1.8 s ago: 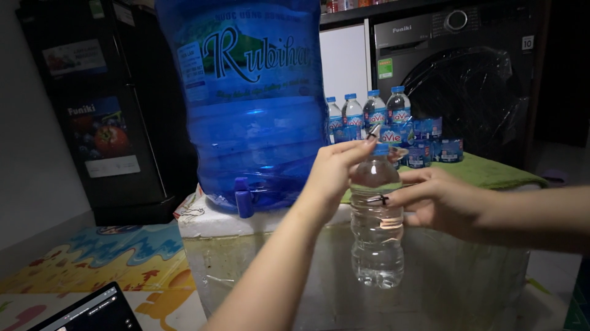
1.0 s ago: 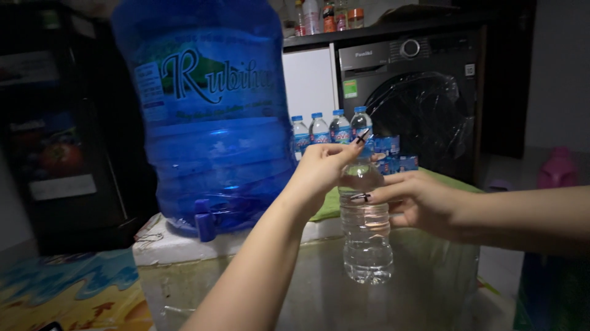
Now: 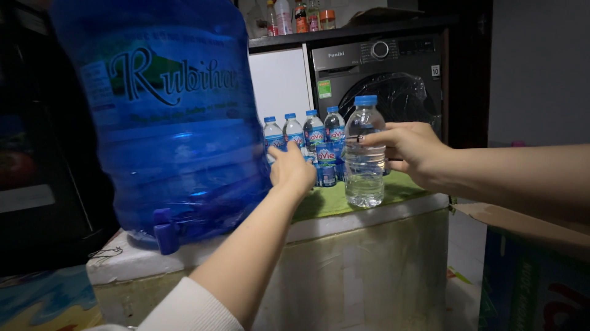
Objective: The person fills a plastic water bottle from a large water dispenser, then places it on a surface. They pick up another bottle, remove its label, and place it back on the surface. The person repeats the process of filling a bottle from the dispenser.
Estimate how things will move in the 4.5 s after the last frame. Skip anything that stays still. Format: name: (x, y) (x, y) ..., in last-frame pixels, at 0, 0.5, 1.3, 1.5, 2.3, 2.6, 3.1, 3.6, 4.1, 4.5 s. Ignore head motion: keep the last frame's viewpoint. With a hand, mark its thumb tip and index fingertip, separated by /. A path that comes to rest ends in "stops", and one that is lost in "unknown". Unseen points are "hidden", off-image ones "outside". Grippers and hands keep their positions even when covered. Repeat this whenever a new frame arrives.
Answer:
filled clear water bottle with blue cap: (365, 154) (350, 154) (349, 154) (349, 153) (347, 153) (347, 153) (347, 153) (347, 153) (347, 153) (346, 159)
blue LaVie bottle label: hidden hidden hidden (307, 124) (335, 191) (353, 204) (356, 212) (363, 209) (437, 154) (427, 165)
left hand: (310, 164)/(293, 151) (299, 145)/(295, 144) (299, 134)/(294, 133) (304, 133)/(305, 129) (325, 184)/(324, 164) (336, 192)/(331, 162) (333, 201)/(344, 183) (319, 200)/(338, 181) (345, 176)/(317, 152) (362, 177)/(337, 159)
right hand: (359, 144)/(362, 132) (343, 147)/(346, 132) (342, 146)/(346, 134) (343, 146)/(351, 130) (354, 169)/(341, 161) (368, 181)/(359, 182) (375, 192)/(366, 199) (390, 179)/(388, 185) (430, 113)/(421, 119) (419, 140)/(407, 150)

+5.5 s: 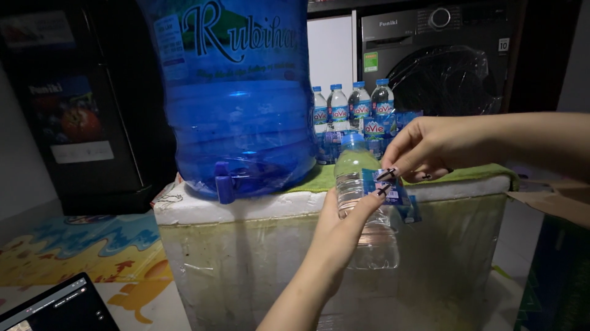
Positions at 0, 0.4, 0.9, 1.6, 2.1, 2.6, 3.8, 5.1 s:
filled clear water bottle with blue cap: (365, 204) (370, 206) (372, 208) (369, 207) (369, 188) (381, 179) (388, 176) (398, 198)
blue LaVie bottle label: (389, 190) (390, 192) (389, 193) (375, 188) (368, 167) (381, 159) (388, 160) (374, 175)
left hand: (377, 194)/(366, 182) (367, 189)/(367, 181) (357, 187)/(368, 181) (350, 187)/(368, 184) (348, 167)/(369, 169) (362, 158)/(375, 155) (345, 148)/(328, 148) (327, 166)/(337, 160)
right hand: (394, 174)/(388, 181) (391, 174)/(384, 182) (397, 176)/(388, 182) (393, 174)/(387, 174) (396, 161)/(375, 171) (399, 160)/(373, 169) (408, 148)/(380, 162) (412, 160)/(368, 172)

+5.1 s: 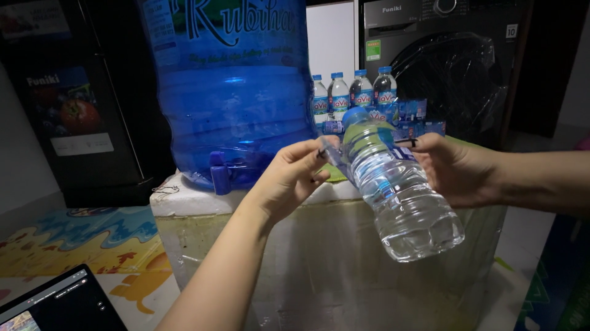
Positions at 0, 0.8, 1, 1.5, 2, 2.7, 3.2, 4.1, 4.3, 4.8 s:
filled clear water bottle with blue cap: (398, 187) (389, 186) (389, 186) (387, 188) (382, 197) (374, 210) (367, 209) (361, 205) (359, 205) (346, 203)
blue LaVie bottle label: (373, 164) (376, 163) (376, 163) (375, 166) (373, 176) (367, 192) (359, 192) (356, 188) (354, 188) (344, 185)
left hand: (324, 154)/(335, 148) (350, 148)/(352, 142) (350, 147)/(352, 141) (349, 148)/(351, 143) (351, 162)/(351, 157) (346, 176)/(347, 175) (342, 176)/(340, 174) (350, 170)/(322, 160) (350, 171)/(350, 170) (348, 164)/(351, 168)
right hand: (414, 147)/(368, 161) (405, 150)/(364, 153) (405, 149)/(365, 152) (397, 152)/(363, 158) (397, 168)/(367, 171) (387, 180)/(362, 186) (379, 181)/(355, 188) (374, 183)/(363, 186) (372, 183)/(374, 185) (363, 185)/(342, 188)

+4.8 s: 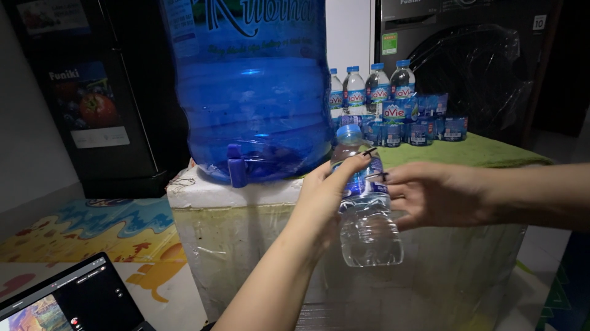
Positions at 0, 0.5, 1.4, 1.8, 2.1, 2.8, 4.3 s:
filled clear water bottle with blue cap: (364, 199) (367, 202) (367, 208) (371, 221) (365, 214) (376, 182) (406, 118)
blue LaVie bottle label: (362, 180) (361, 184) (360, 189) (361, 194) (355, 188) (377, 184) (406, 117)
left hand: (368, 158)/(370, 163) (383, 175)/(375, 160) (353, 137)/(374, 159) (338, 161)/(355, 158) (329, 151)/(346, 144) (399, 132)/(388, 116) (442, 185)/(417, 168)
right hand: (383, 180)/(360, 183) (372, 198)/(357, 186) (367, 201)/(355, 200) (384, 205)/(355, 204) (387, 196)/(353, 191) (397, 151)/(375, 126) (431, 57)/(390, 80)

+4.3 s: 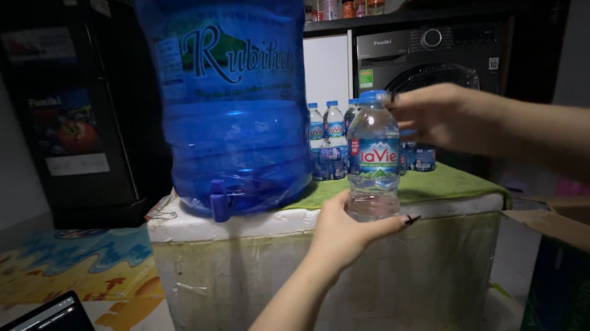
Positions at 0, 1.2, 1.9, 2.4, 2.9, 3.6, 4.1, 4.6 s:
filled clear water bottle with blue cap: (373, 158) (376, 38) (342, 74) (320, 103) (316, 120) (312, 122) (319, 118) (319, 118)
blue LaVie bottle label: (373, 157) (372, 23) (338, 60) (315, 95) (312, 120) (308, 119) (321, 115) (321, 115)
bunch of loose blue bottle labels: (330, 162) (348, 154) (359, 154) (354, 153) (350, 153) (347, 147) (358, 150) (361, 149)
left hand: (406, 220)/(386, 202) (346, 140)/(337, 140) (344, 152)/(340, 151) (360, 143)/(347, 152) (354, 150)/(346, 152) (356, 150)/(347, 150) (356, 153)/(346, 152) (361, 139)/(353, 136)
right hand: (390, 108)/(359, 123) (389, 17)/(383, 24) (351, 50)/(359, 41) (325, 90)/(329, 84) (321, 110)/(322, 106) (312, 111)/(312, 105) (314, 105)/(316, 94) (387, 74)/(391, 81)

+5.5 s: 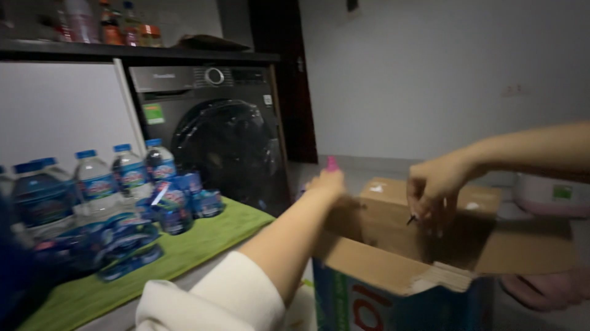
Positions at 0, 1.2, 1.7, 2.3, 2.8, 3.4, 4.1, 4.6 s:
open cardboard box: (415, 257) (490, 213) (457, 259) (427, 249) (424, 273) hidden hidden hidden
empty clear plastic bottle with blue cap: hidden (419, 180) (452, 183) (394, 181) (277, 210) outside outside outside
left hand: (345, 198)/(340, 187) (365, 132)/(367, 123) (366, 188)/(357, 187) (353, 187)/(345, 186) (243, 140)/(256, 141) (67, 268)/(97, 239) (85, 260)/(87, 248) (93, 253)/(136, 236)
right hand: (417, 222)/(424, 227) (417, 197)/(404, 144) (445, 188)/(418, 159) (384, 185)/(368, 152) (276, 203)/(251, 184) outside/(85, 319) outside/(92, 326) outside/(103, 321)

